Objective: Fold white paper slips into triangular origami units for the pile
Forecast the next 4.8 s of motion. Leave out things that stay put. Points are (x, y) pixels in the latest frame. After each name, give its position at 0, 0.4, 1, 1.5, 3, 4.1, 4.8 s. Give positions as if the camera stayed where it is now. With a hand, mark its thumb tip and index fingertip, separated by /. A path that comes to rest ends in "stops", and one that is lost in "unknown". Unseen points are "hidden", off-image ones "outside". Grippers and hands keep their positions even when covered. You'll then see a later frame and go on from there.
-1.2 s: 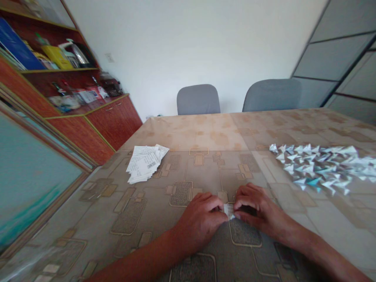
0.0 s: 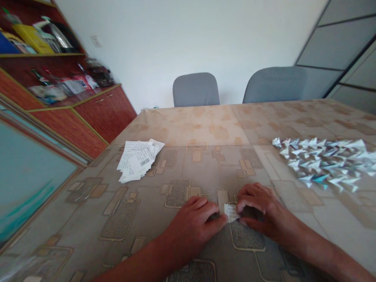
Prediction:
small folded white paper slip: (231, 212) (231, 213) (230, 213) (230, 212) (228, 201) (227, 203) (225, 198)
left hand: (222, 226)/(226, 219) (224, 227)/(228, 220) (222, 224)/(229, 217) (224, 227)/(230, 221) (232, 206)/(234, 219) (238, 212)/(236, 216) (230, 205)/(228, 210)
right hand: (243, 214)/(240, 216) (238, 213)/(240, 219) (239, 212)/(239, 218) (239, 213)/(238, 216) (246, 198)/(245, 208) (236, 206)/(241, 211) (234, 204)/(234, 209)

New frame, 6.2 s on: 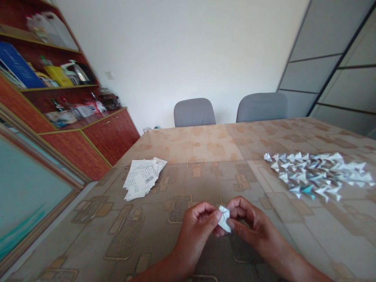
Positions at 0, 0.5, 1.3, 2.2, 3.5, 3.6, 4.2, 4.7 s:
small folded white paper slip: (224, 219) (230, 230) (229, 229) (228, 228) (225, 227) (226, 226) (229, 218) (228, 220)
left hand: (223, 210)/(222, 221) (228, 232)/(228, 235) (226, 233)/(225, 234) (223, 229)/(222, 229) (224, 228)/(221, 224) (222, 224)/(220, 222) (218, 230)/(220, 217) (222, 228)/(223, 229)
right hand: (227, 218)/(229, 220) (229, 223)/(227, 225) (238, 235)/(235, 239) (238, 231)/(236, 234) (238, 230)/(230, 228) (239, 230)/(226, 223) (227, 222)/(236, 223) (228, 225)/(236, 226)

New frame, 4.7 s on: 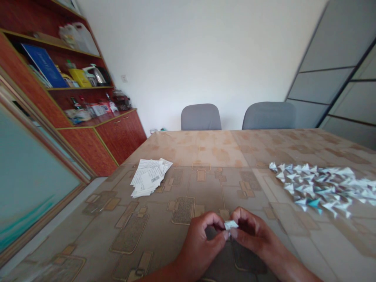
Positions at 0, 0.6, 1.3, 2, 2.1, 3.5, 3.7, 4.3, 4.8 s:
small folded white paper slip: (231, 226) (229, 230) (228, 232) (226, 228) (227, 227) (228, 230) (227, 233) stops
left hand: (225, 234)/(226, 235) (224, 232)/(225, 235) (224, 229)/(221, 219) (221, 225)/(223, 220) (220, 223)/(222, 222) (225, 232)/(223, 238) (228, 244)/(225, 241) (227, 243)/(225, 242) (226, 240)/(226, 242)
right hand: (231, 230)/(238, 233) (231, 225)/(241, 235) (230, 224)/(236, 236) (232, 227)/(231, 233) (233, 225)/(233, 231) (233, 230)/(235, 239) (231, 237)/(236, 246) (231, 237)/(233, 244) (231, 236)/(233, 243)

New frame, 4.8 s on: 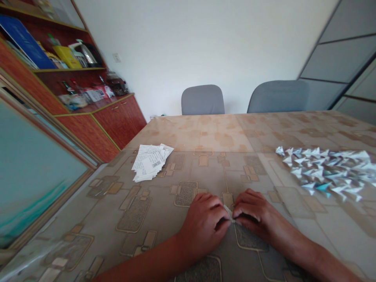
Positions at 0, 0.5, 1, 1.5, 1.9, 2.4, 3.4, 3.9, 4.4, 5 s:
left hand: (228, 221)/(228, 223) (226, 219)/(230, 217) (225, 213)/(227, 215) (233, 223)/(229, 223) (230, 221)/(229, 223) (225, 218)/(227, 219) (234, 219)/(228, 221) (220, 209)/(224, 214) (228, 210)/(226, 214) (221, 209)/(225, 216)
right hand: (234, 217)/(236, 223) (236, 211)/(239, 218) (235, 211)/(236, 216) (234, 217)/(237, 225) (233, 218)/(236, 224) (233, 215)/(234, 218) (234, 211)/(233, 215) (232, 212)/(232, 214) (232, 208)/(233, 213) (230, 208)/(232, 217)

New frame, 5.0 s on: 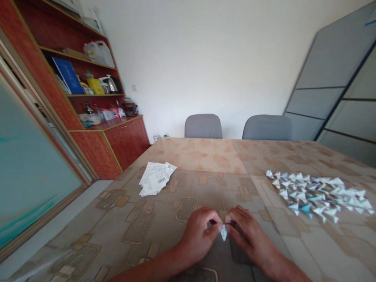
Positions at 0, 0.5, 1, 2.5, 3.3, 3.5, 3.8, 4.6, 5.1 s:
small folded white paper slip: (224, 232) (223, 227) (224, 229) (226, 226) (224, 225) (223, 222) (226, 223) (228, 228) (225, 219)
left hand: (219, 225)/(222, 232) (220, 224)/(223, 229) (220, 224)/(223, 230) (229, 227)/(223, 231) (227, 222)/(221, 228) (226, 219)/(220, 225) (227, 223)/(226, 231) (227, 226)/(226, 229) (226, 223)/(223, 226)
right hand: (227, 224)/(228, 233) (227, 222)/(229, 230) (224, 224)/(228, 232) (231, 221)/(227, 228) (230, 222)/(228, 225) (232, 220)/(231, 221) (230, 225)/(229, 222) (231, 218)/(229, 223) (229, 223)/(227, 219)

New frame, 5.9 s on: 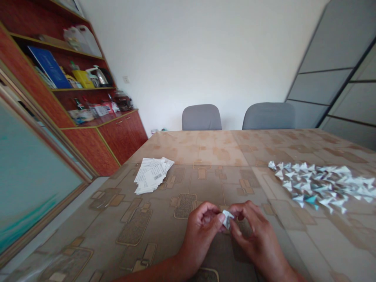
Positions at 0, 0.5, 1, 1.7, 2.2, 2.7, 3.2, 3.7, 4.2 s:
left hand: (226, 215)/(222, 218) (222, 217)/(217, 217) (221, 213)/(223, 209) (223, 215)/(224, 211) (223, 215)/(224, 210) (224, 214)/(224, 211) (225, 219)/(226, 213) (225, 220)/(226, 212) (228, 231)/(228, 214)

